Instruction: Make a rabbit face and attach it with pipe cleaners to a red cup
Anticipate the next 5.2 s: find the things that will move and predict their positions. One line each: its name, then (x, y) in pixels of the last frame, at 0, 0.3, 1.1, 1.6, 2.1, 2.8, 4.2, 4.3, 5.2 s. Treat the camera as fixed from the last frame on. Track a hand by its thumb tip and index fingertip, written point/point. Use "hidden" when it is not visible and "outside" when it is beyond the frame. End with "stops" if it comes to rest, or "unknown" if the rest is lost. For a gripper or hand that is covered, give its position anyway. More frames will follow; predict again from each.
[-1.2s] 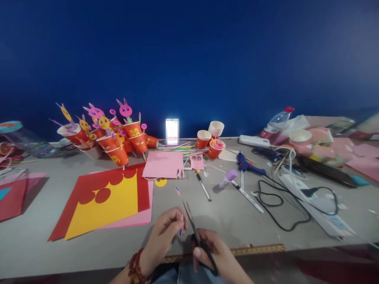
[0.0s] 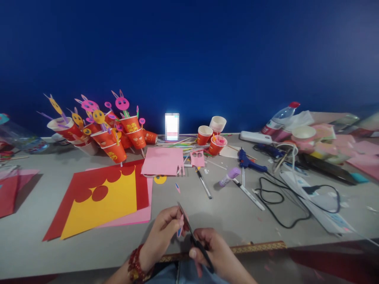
black-handled scissors: (192, 235) (201, 223) (207, 216) (206, 216) (205, 213) (194, 222) (194, 222) (195, 220) (202, 209)
small pink and blue paper ear: (181, 228) (177, 227) hidden hidden hidden (173, 205) (173, 205) (173, 204) (168, 196)
small pink and blue paper ear: (178, 188) (178, 188) (178, 190) (178, 193) (181, 193) (186, 204) (186, 208) (187, 206) (180, 197)
left hand: (186, 219)/(185, 228) (182, 215)/(179, 222) (177, 189)/(179, 190) (178, 190)/(176, 191) (177, 192)/(178, 192) (186, 202)/(180, 208) (186, 206)/(178, 211) (185, 205)/(178, 211) (169, 176)/(172, 165)
right hand: (186, 252)/(198, 253) (195, 235)/(198, 240) (196, 223)/(202, 231) (196, 224)/(204, 232) (196, 222)/(202, 230) (189, 235)/(190, 235) (189, 234)/(195, 239) (190, 231)/(197, 238) (192, 214)/(204, 222)

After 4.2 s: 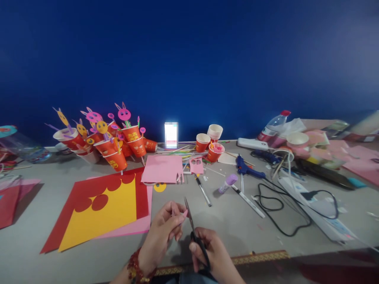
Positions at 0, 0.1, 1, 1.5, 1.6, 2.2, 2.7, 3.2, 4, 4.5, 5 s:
pink paper sheet with cutouts: (162, 169) (162, 169) (165, 167) (149, 182) (123, 195) (111, 209) stops
black-handled scissors: (194, 230) (195, 229) (209, 220) (210, 220) (211, 219) (199, 215) (201, 217) (204, 229) (215, 193) stops
small pink and blue paper ear: (173, 213) (172, 212) (169, 204) stops
small pink and blue paper ear: (185, 214) (185, 212) (176, 203) stops
yellow round paper rabbit face: (159, 187) (159, 187) (159, 187) (159, 187) (159, 187) (159, 187) (160, 187) (161, 189) (177, 194) (171, 196) (182, 204)
purple and white glue stick: (226, 185) (226, 185) (226, 185) (226, 185) (226, 185) (226, 185) (226, 185) (226, 185) (226, 185) (226, 185) (198, 202)
purple glue stick cap: (232, 179) (232, 179) (232, 179) (232, 179) (232, 179) (232, 179) (232, 179) (232, 179) (232, 179) (232, 179) (191, 193)
left hand: (185, 214)/(177, 219) (184, 213)/(177, 219) (168, 183)/(172, 173) (128, 192)/(143, 180) (110, 212)/(125, 198) (155, 192)/(162, 182) (157, 189)/(162, 184) (157, 189)/(164, 185) (175, 194)/(176, 186) (174, 193)/(183, 190) (185, 203)/(196, 206)
right hand: (189, 242)/(195, 249) (189, 239)/(197, 248) (192, 223)/(204, 230) (195, 223)/(205, 231) (195, 223)/(204, 231) (210, 224)/(209, 224) (216, 226)/(217, 221) (212, 240)/(208, 224) (183, 202)/(181, 208) (229, 191)/(235, 186) (196, 203)/(195, 201)

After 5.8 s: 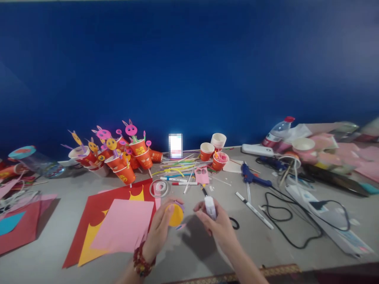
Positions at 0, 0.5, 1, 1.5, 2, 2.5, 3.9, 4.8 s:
yellow round paper rabbit face: (175, 215) (189, 218) (187, 219) (182, 213) (179, 211) (179, 212) (188, 212) (184, 219)
purple and white glue stick: (211, 209) (208, 213) (233, 196) (221, 203) (212, 213) (214, 218) (199, 226) (200, 223)
left hand: (172, 204)/(182, 205) (183, 212)/(196, 214) (180, 226)/(193, 207) (187, 211)/(192, 216) (182, 211)/(188, 214) (180, 212)/(185, 222) (182, 223)/(189, 221) (182, 223)/(190, 221)
right hand: (196, 210)/(200, 211) (197, 210)/(201, 212) (226, 194)/(230, 195) (221, 205)/(220, 197) (211, 216)/(212, 208) (212, 213)/(211, 211) (195, 223)/(191, 217) (195, 220)/(192, 216)

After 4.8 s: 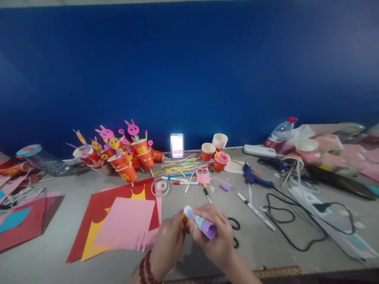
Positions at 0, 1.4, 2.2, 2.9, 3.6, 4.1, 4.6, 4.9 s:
yellow round paper rabbit face: (185, 219) (181, 212) (179, 214) (181, 213) (182, 214) (182, 213) (180, 215) (180, 212)
purple and white glue stick: (200, 222) (189, 227) (194, 222) (195, 220) (203, 214) (203, 217) (221, 204) (244, 196)
left hand: (183, 222)/(191, 221) (182, 220)/(185, 228) (183, 219)/(188, 225) (183, 219)/(189, 223) (183, 216)/(188, 224) (183, 215)/(187, 224) (181, 214)/(187, 224) (181, 212)/(186, 221)
right hand: (195, 219)/(192, 214) (187, 223)/(183, 216) (188, 220)/(185, 215) (190, 217)/(188, 212) (196, 213)/(194, 208) (197, 215)/(195, 210) (217, 204)/(218, 198) (248, 197)/(243, 194)

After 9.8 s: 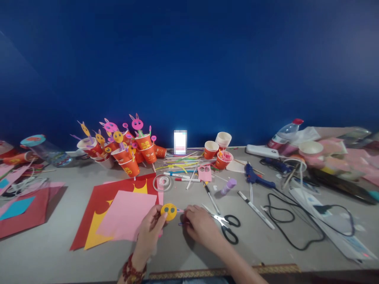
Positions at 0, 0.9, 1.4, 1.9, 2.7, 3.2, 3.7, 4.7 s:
small pink and blue paper ear: (182, 222) (178, 223) (178, 226) (188, 210) (196, 203) (195, 203) stops
yellow round paper rabbit face: (169, 211) (171, 242) (169, 239) (179, 220) (187, 219) stops
left hand: (168, 212)/(168, 213) (168, 240)/(169, 245) (165, 237)/(166, 243) (179, 218)/(177, 223) (187, 216)/(186, 221) stops
right hand: (191, 223)/(185, 222) (184, 222)/(178, 221) (183, 223)/(180, 223) (188, 211)/(189, 212) (195, 207)/(198, 212) (195, 206)/(198, 211) (192, 211)/(195, 210) (192, 211)/(194, 211)

